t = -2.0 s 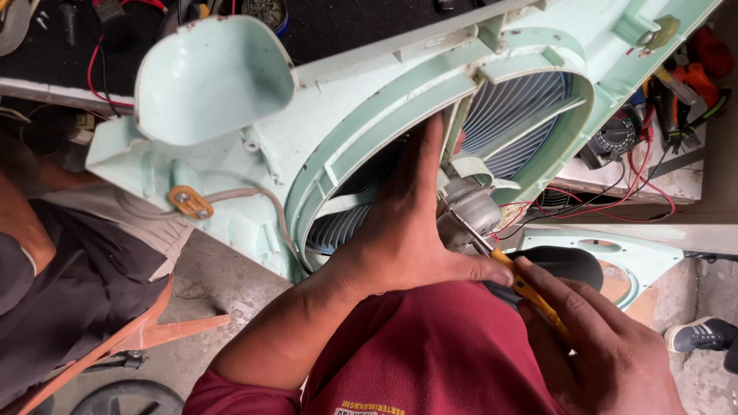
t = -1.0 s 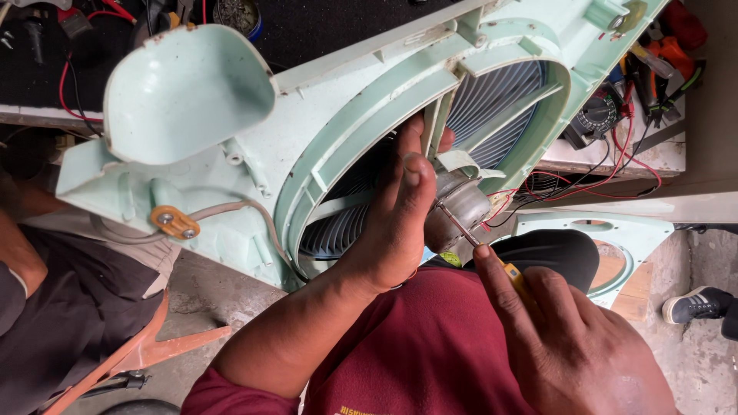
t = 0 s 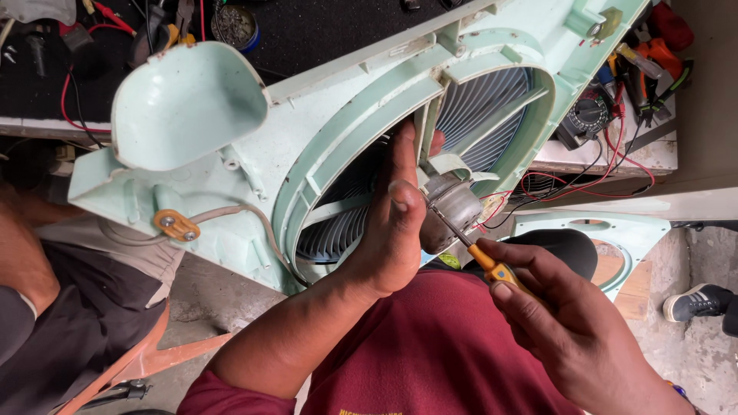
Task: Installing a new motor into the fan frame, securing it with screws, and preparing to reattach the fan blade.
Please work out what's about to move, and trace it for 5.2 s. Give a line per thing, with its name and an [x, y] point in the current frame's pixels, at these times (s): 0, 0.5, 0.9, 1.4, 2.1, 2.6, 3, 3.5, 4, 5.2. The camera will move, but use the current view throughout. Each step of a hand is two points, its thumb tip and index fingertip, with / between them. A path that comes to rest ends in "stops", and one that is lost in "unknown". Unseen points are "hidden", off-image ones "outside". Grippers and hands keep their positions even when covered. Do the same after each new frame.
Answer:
left hand: [402, 202]/[417, 115] [394, 156]/[425, 112] [406, 159]/[419, 111] [402, 193]/[416, 119] [397, 152]/[435, 117] [403, 172]/[432, 117] [387, 148]/[442, 118] [397, 165]/[443, 122] [411, 167]/[435, 115] [387, 146]/[439, 115]
right hand: [499, 287]/[473, 250] [497, 300]/[497, 259] [531, 303]/[481, 249] [488, 299]/[478, 241] [526, 300]/[481, 248] [493, 290]/[477, 237] [506, 306]/[519, 252] [511, 317]/[485, 242] [496, 291]/[498, 240] [492, 280]/[486, 247]

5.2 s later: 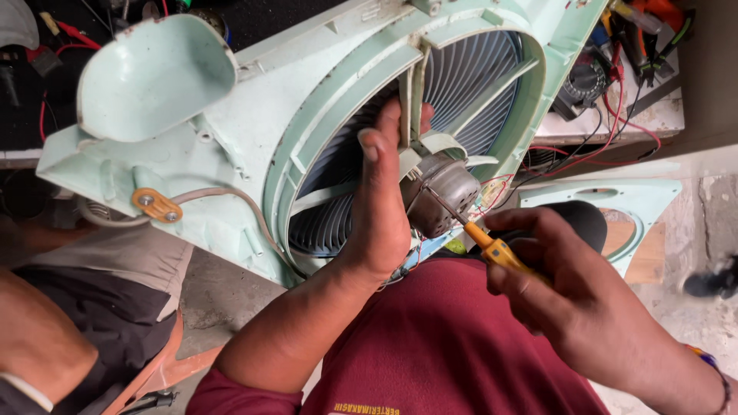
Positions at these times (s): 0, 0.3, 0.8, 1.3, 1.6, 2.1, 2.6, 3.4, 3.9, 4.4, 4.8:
yellow-handled screwdriver: [491, 247] [481, 227] [490, 238] [495, 236] [493, 237] [491, 240] [489, 244] [497, 233] [472, 225] [488, 239] [489, 236]
left hand: [366, 144]/[422, 103] [372, 131]/[424, 99] [398, 119]/[438, 99] [389, 120]/[439, 91] [393, 136]/[434, 97] [392, 155]/[427, 97] [399, 153]/[426, 99] [404, 121]/[434, 92] [397, 154]/[424, 96] [395, 135]/[421, 93] [399, 136]/[426, 91]
right hand: [494, 269]/[484, 235] [536, 259]/[493, 219] [536, 290]/[490, 246] [534, 283]/[479, 226] [534, 282]/[474, 229] [509, 293]/[474, 231] [493, 273]/[484, 223] [536, 268]/[481, 217] [502, 282]/[472, 212] [502, 273]/[497, 228] [518, 283]/[471, 222]

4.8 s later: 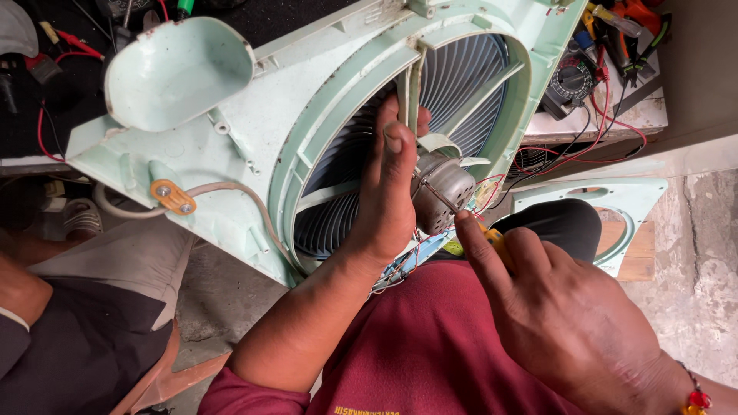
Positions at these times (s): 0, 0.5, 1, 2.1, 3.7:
mint green fan frame with motor: [378, 136] [376, 138] [381, 142] [390, 129] [395, 81]
yellow-handled screwdriver: [484, 233] [465, 220] [481, 235] [558, 208] [571, 197]
left hand: [395, 135]/[419, 92] [400, 158]/[415, 90] [400, 162]/[423, 103] [393, 89]/[398, 71] outside
right hand: [514, 278]/[466, 219] [485, 268]/[463, 214] [482, 247]/[462, 228] [539, 204]/[547, 204] [550, 195]/[558, 192]

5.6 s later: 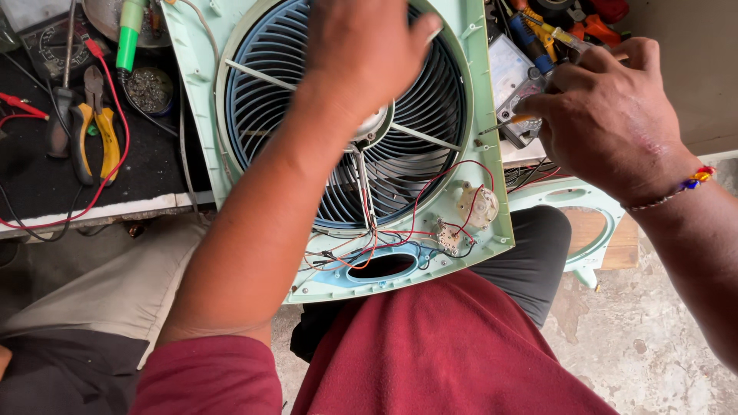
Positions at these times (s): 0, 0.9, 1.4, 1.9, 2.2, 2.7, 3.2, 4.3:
yellow-handled screwdriver: [519, 118] [581, 112] outside outside outside outside outside [592, 25]
left hand: [436, 21]/outside [470, 114]/[480, 121] [484, 116]/[483, 115] [502, 109]/[497, 114] [571, 170]/[562, 185] [598, 178]/[591, 167] [415, 369]/[472, 375] [247, 255]/[243, 258]
right hand: [549, 108]/[524, 118] [565, 117]/[532, 119] [633, 124]/[608, 120] [701, 202]/[703, 176] [693, 241]/[706, 217] [665, 251]/[681, 227] [644, 218]/[655, 205] [577, 69]/[581, 35]

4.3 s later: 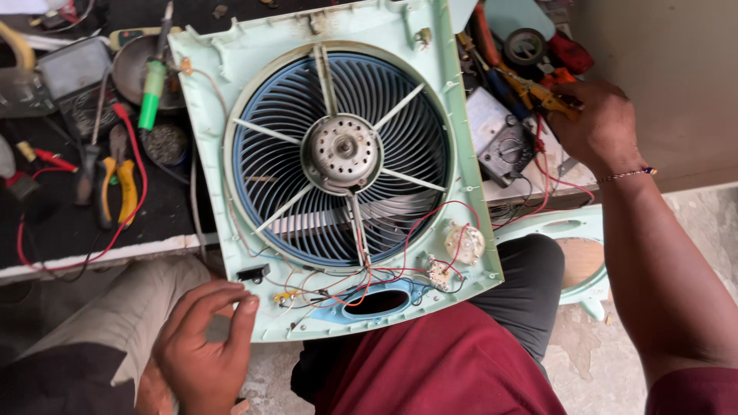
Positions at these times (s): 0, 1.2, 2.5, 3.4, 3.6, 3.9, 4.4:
yellow-handled screwdriver: [544, 97] [527, 110] stops
pale five-blade fan propeller: [507, 9] outside outside [338, 138] [337, 144] [403, 61] [391, 143]
left hand: [249, 294]/[246, 296] [257, 290]/[238, 271] [254, 282]/[250, 255] [251, 285]/[223, 251] [243, 281]/[161, 245] [274, 244]/[235, 202] [337, 221]/[352, 194]
right hand: [556, 118]/[557, 88] outside [430, 98]/outside [370, 192]/[318, 84] [367, 198]/[318, 92] [408, 127]/outside [381, 203]/[418, 75]

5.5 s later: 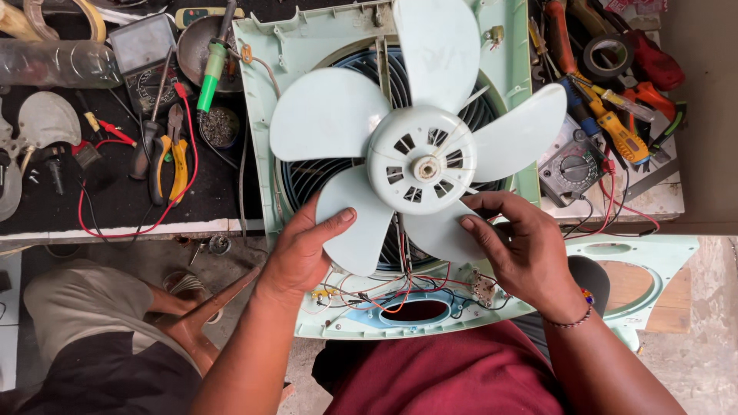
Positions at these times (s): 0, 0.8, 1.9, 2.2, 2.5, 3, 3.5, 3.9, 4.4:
pale five-blade fan propeller: [423, 161] [641, 68] [455, 182] [505, 162] [588, 141] [446, 152] [413, 156] [403, 151] [406, 147]
left hand: [355, 212]/[353, 178] [375, 51]/[370, 56] [411, 152]/[411, 125] [411, 154]/[413, 134] [413, 151]/[412, 141] [311, 152]/[346, 147] [334, 182]/[340, 150] [329, 175]/[340, 144] [327, 168]/[337, 136]
right hand: [465, 218]/[466, 203] [682, 149]/[675, 130] [505, 241]/[497, 231] [542, 235]/[540, 216] [599, 225]/[603, 208] [487, 224]/[481, 213] [452, 211]/[474, 173] [403, 197]/[425, 97] [401, 186]/[418, 89]

